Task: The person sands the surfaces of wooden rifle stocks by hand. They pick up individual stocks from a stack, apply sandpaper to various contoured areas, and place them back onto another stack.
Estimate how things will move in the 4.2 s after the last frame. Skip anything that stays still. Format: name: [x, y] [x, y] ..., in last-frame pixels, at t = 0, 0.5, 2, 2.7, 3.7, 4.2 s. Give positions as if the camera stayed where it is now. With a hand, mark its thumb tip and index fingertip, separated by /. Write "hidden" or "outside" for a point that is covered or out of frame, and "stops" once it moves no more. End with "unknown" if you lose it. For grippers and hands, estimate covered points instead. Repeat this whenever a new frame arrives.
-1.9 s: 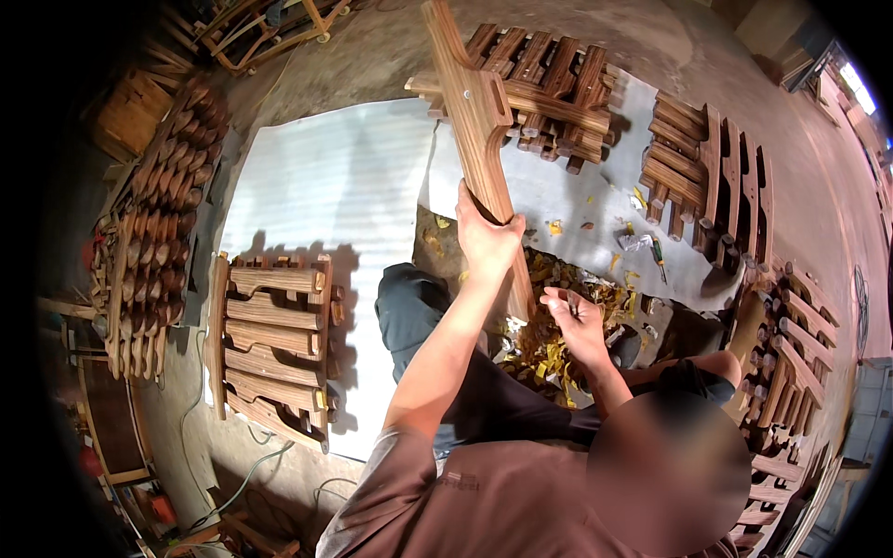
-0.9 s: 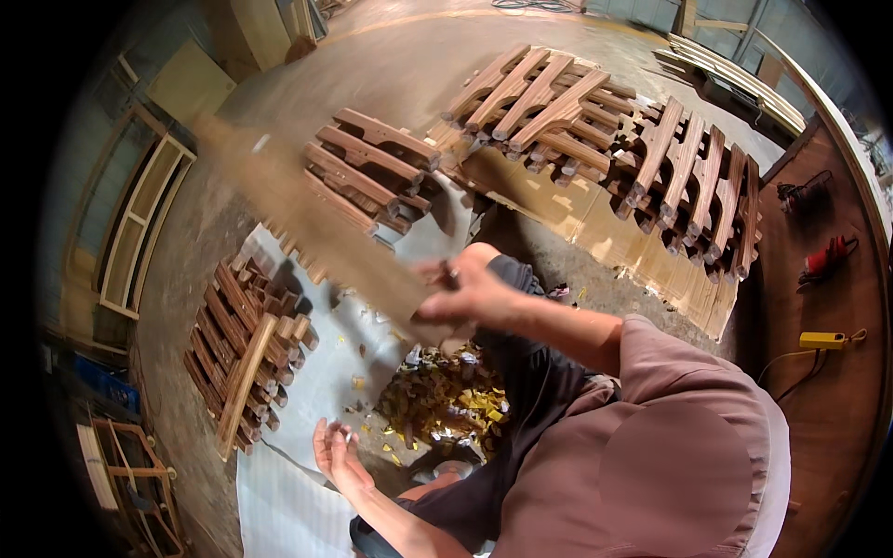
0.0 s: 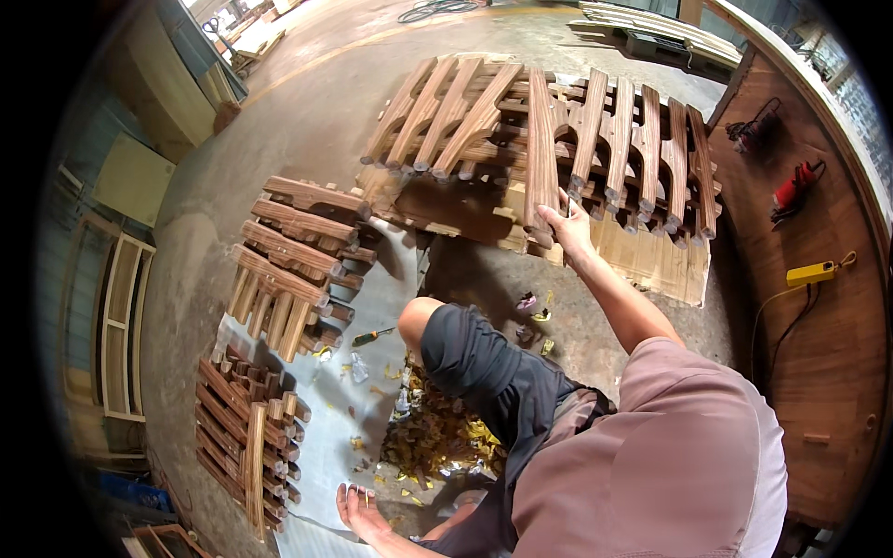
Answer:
curved wooden stock: [541, 151] [530, 147] [305, 322] [416, 199] [599, 123] hidden
small metal utility knife: [568, 209] [548, 195] hidden hidden hidden hidden
left hand: [352, 492]/[341, 485] [357, 497]/[346, 492] [356, 454]/[281, 442] [437, 322]/[398, 284] [683, 514]/[696, 507] [628, 385]/[636, 372]
right hand: [539, 206]/[555, 186] [525, 194]/[542, 179] [448, 201]/[436, 205] [499, 281]/[502, 246] [661, 157]/[662, 163] [404, 334]/[406, 338]

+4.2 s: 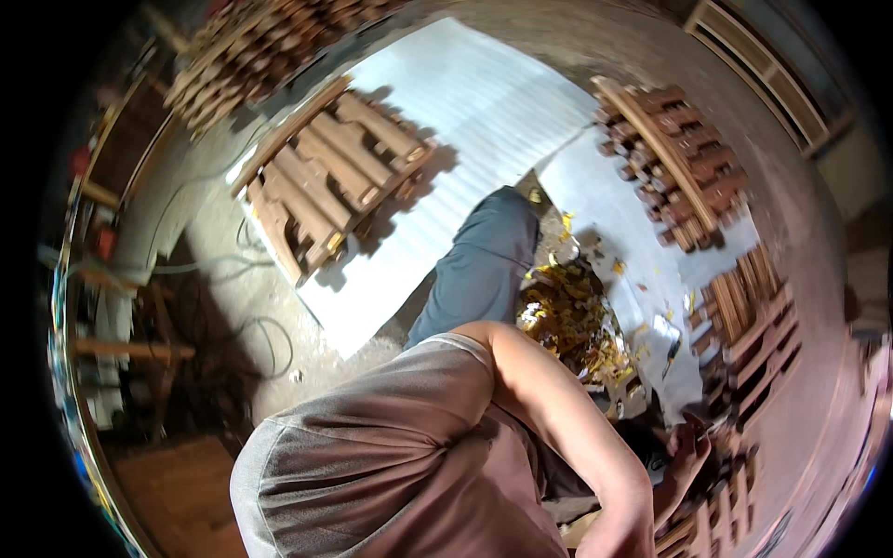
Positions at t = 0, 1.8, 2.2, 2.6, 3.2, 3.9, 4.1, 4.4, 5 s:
curved wooden stock: [275, 233] [299, 270] [264, 254] [446, 91] [651, 255] [653, 280] [638, 266] [642, 267] [648, 280]
small metal utility knife: hidden hidden hidden [671, 338] [658, 311] [652, 338] [682, 377] [652, 324] [654, 331]
left hand: outside [349, 329]/[340, 323] [332, 330]/[318, 313] [480, 150]/[455, 104] [611, 313]/[621, 248] [608, 326]/[625, 267] [606, 316]/[616, 264] [610, 325]/[620, 269] [605, 335]/[620, 275]
right hand: [689, 422]/[685, 417] [635, 358]/[630, 367] [639, 353]/[628, 361] [657, 332]/[661, 320] [653, 305]/[661, 291] [650, 334]/[657, 323] [675, 355]/[673, 365] [641, 313]/[653, 298] [652, 321]/[657, 321]

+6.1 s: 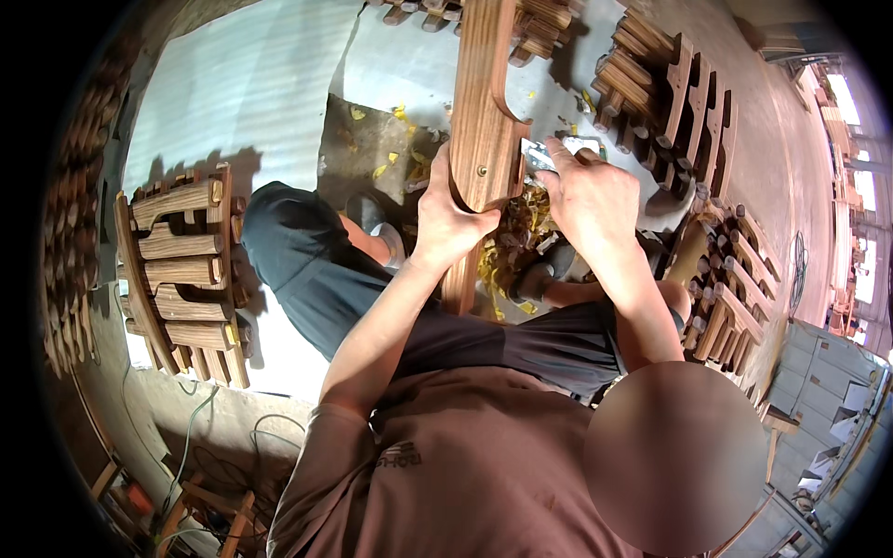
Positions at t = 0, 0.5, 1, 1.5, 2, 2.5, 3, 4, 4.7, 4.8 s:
curved wooden stock: [483, 139] [526, 156] [500, 145] [476, 74] outside [427, 109] [410, 137] [414, 184] stops
small metal utility knife: [539, 156] [577, 187] [617, 205] [630, 170] [652, 233] [619, 166] [568, 164] [545, 253] [563, 200] [557, 196]
left hand: [497, 209]/[456, 139] [513, 232]/[493, 157] [494, 223]/[483, 151] [470, 52]/[493, 43] [513, 25]/outside [442, 127]/[456, 67] [426, 158]/[431, 113] [453, 216]/[475, 171] [462, 206]/[479, 167] [463, 207]/[482, 167]
right hand: [550, 177]/[557, 144] [587, 199]/[581, 172] [593, 209]/[605, 209] [611, 162]/[596, 166] [637, 214]/[630, 216] [581, 148]/[595, 127] [534, 148]/[544, 136] [552, 229]/[547, 210] [568, 218]/[585, 215] [562, 213]/[575, 207]

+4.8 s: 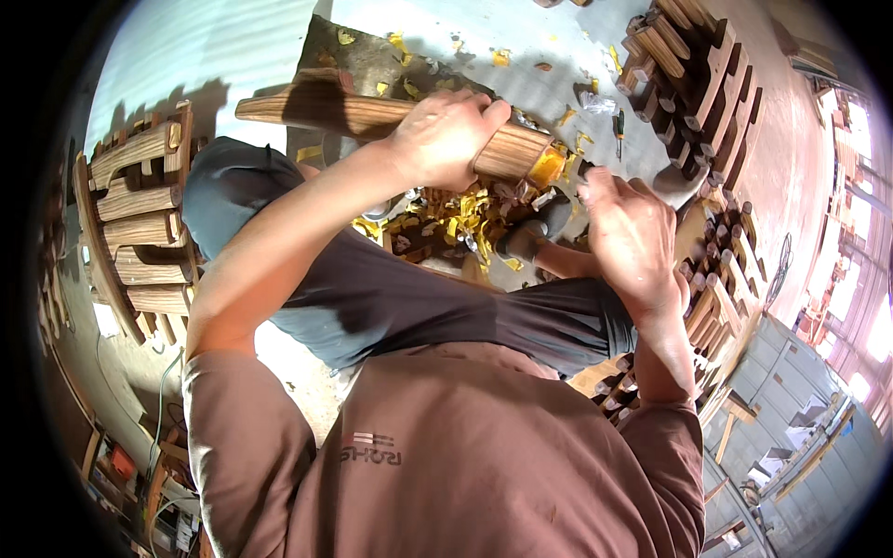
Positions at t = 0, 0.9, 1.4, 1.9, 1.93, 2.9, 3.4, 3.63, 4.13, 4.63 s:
curved wooden stock: [405, 126] [393, 108] [376, 119] [376, 105] [375, 100] [184, 11] [403, 85] [452, 46] [646, 28] [769, 314]
small metal utility knife: [585, 170] [584, 207] [528, 199] [559, 147] [551, 142] [573, 180] [558, 223] [540, 210] [608, 187] hidden
left hand: [463, 159]/[492, 115] [446, 135]/[477, 89] [430, 159]/[474, 108] [443, 138]/[474, 83] [441, 130]/[473, 75] unknown
right hand: [588, 191]/[603, 188] [591, 206]/[586, 188] [543, 170]/[537, 155] [523, 148]/[521, 154] [519, 157]/[518, 162] [555, 171]/[555, 168] [534, 264]/[541, 219] [516, 240]/[526, 204] [580, 197]/[598, 168] [729, 303]/[730, 311]

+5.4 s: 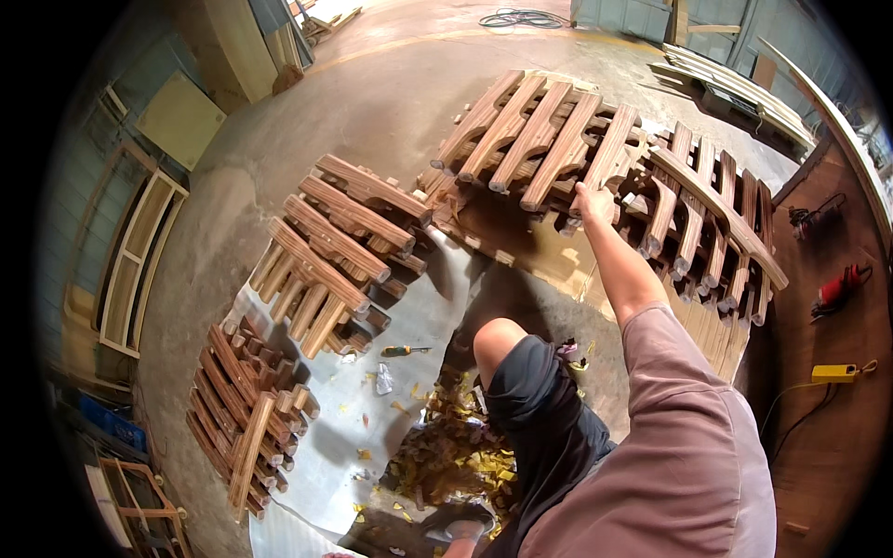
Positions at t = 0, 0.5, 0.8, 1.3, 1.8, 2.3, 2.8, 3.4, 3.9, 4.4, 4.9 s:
small metal utility knife: hidden hidden hidden hidden hidden hidden [379, 547] [383, 543] [402, 484] [377, 457] [342, 501]
crumpled white paper wad: hidden hidden hidden hidden hidden outside [365, 550] [375, 547] [415, 508] hidden hidden
left hand: outside outside outside outside outside outside outside/[327, 546] [337, 554]/[336, 537] outside/[326, 543] [324, 546]/[293, 555] [370, 552]/[331, 541]
right hand: [580, 187]/[600, 192] [533, 195]/[523, 199] [401, 277]/[406, 278] [436, 362]/[446, 358] [444, 375]/[452, 369] [433, 418]/[440, 413] [380, 553]/[362, 554] [377, 536]/[369, 549] [406, 492]/[398, 479] [378, 476]/[377, 466] [343, 522]/[335, 513]

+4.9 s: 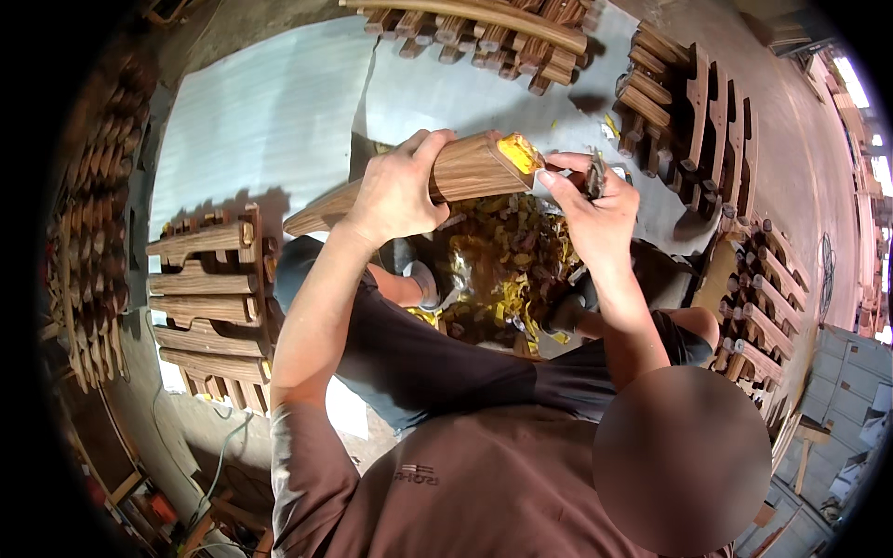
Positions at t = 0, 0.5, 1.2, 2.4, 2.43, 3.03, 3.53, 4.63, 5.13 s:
curved wooden stock: [419, 181] [410, 203] [413, 205] [410, 215] [410, 217] [409, 218] [407, 228] [392, 241] [397, 235]
small metal utility knife: [594, 179] [567, 175] [567, 174] [568, 185] [567, 186] [576, 212] [543, 212] [537, 289] [537, 186]
left hand: [441, 196]/[452, 138] [434, 217]/[446, 164] [437, 223]/[457, 164] [462, 224]/[471, 173] [463, 224]/[472, 173] [466, 227]/[478, 179] [462, 238]/[483, 193] [435, 269]/[465, 230] [439, 261]/[472, 214]
right hand: [545, 172]/[552, 158] [533, 174]/[537, 174] [532, 180]/[534, 184] [528, 195]/[533, 193] [529, 196]/[534, 194] [567, 222]/[561, 191] [566, 221]/[562, 214] [536, 252]/[516, 240] [520, 211]/[520, 214]

